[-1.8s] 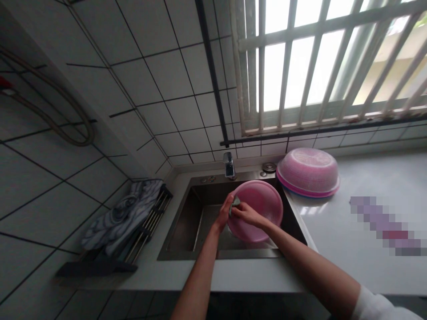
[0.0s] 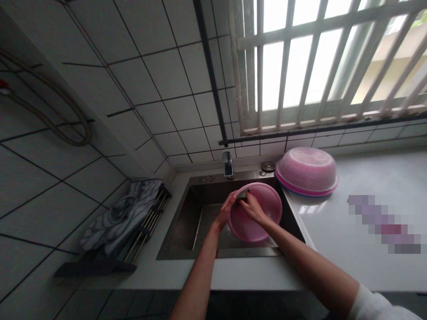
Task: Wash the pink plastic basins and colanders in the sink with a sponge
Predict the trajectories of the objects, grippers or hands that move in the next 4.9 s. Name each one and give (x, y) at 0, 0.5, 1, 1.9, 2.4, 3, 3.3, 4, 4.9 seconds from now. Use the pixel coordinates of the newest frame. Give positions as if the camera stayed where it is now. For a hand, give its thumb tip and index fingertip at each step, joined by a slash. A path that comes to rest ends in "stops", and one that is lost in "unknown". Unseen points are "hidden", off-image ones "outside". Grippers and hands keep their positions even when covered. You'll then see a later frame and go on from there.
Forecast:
green scrubbing sponge: (242, 196) (241, 195) (235, 203) (234, 203) (236, 202) (244, 194) (233, 208) (242, 196) (237, 201)
right hand: (240, 201)/(238, 199) (239, 201)/(237, 200) (237, 208)/(233, 206) (235, 207)/(232, 207) (235, 206)/(233, 205) (242, 197)/(241, 198) (234, 215)/(233, 216) (239, 201)/(238, 201) (235, 208)/(233, 208)

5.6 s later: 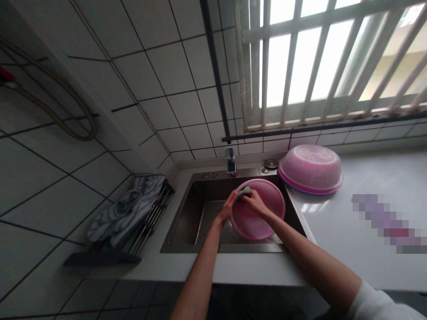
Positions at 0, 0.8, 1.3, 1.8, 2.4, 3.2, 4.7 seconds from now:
green scrubbing sponge: (244, 192) (237, 205) (236, 204) (244, 192) (240, 195) (240, 198) (245, 192)
right hand: (240, 198)/(240, 197) (235, 211)/(234, 211) (236, 209)/(236, 209) (241, 197)/(240, 198) (237, 203)/(237, 205) (237, 206)/(237, 208) (242, 196)/(240, 196)

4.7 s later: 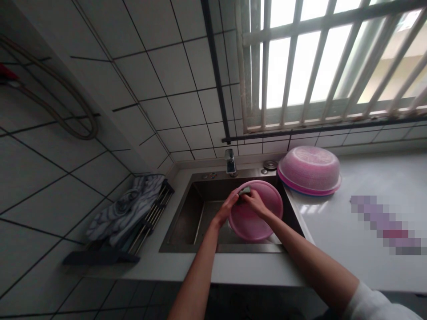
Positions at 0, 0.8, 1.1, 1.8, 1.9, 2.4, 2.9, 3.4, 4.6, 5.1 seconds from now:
green scrubbing sponge: (244, 192) (240, 198) (236, 204) (242, 193) (236, 203) (240, 200) (237, 204) stops
right hand: (241, 197)/(240, 196) (238, 204)/(236, 204) (237, 210)/(236, 211) (241, 199)/(239, 199) (237, 208)/(237, 209) stops

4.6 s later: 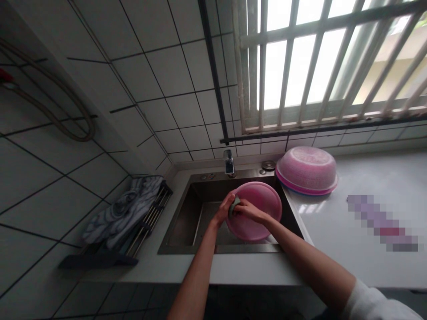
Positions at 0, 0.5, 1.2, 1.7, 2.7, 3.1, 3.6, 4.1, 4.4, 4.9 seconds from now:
green scrubbing sponge: (234, 204) (234, 203) (240, 196) (236, 202) (242, 193) (243, 192) (235, 202) (237, 200) (236, 201) (240, 196)
right hand: (235, 208)/(234, 210) (234, 206)/(234, 210) (239, 200)/(237, 201) (236, 206)/(233, 206) (240, 199)/(238, 198) (240, 198)/(238, 198) (236, 207)/(234, 208) (237, 205)/(235, 206) (236, 206)/(234, 207) (238, 202)/(236, 203)

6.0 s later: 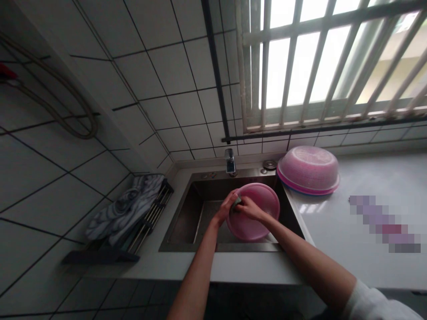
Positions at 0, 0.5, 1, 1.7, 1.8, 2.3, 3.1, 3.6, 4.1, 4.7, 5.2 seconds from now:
green scrubbing sponge: (236, 204) (244, 193) (242, 194) (242, 194) (240, 196) (233, 208) (239, 200) (233, 211) (238, 202) (235, 204) (234, 205)
right hand: (236, 207)/(235, 209) (241, 197)/(238, 196) (239, 199)/(236, 200) (240, 199)/(237, 198) (238, 202)/(235, 201) (234, 210)/(233, 213) (236, 203)/(236, 206) (234, 214)/(233, 215) (236, 203)/(235, 205) (236, 207)/(233, 208) (235, 207)/(234, 209)

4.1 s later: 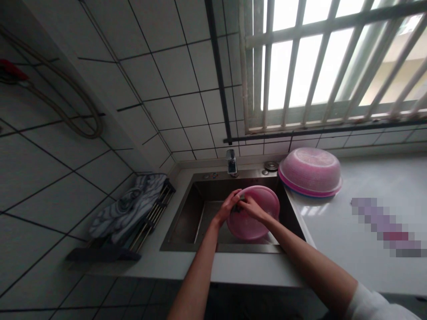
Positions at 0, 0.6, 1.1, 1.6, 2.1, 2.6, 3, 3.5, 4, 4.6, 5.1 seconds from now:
green scrubbing sponge: (239, 203) (236, 204) (235, 206) (244, 194) (237, 204) (235, 204) (236, 204) (242, 196) (239, 203) (244, 195) (238, 206)

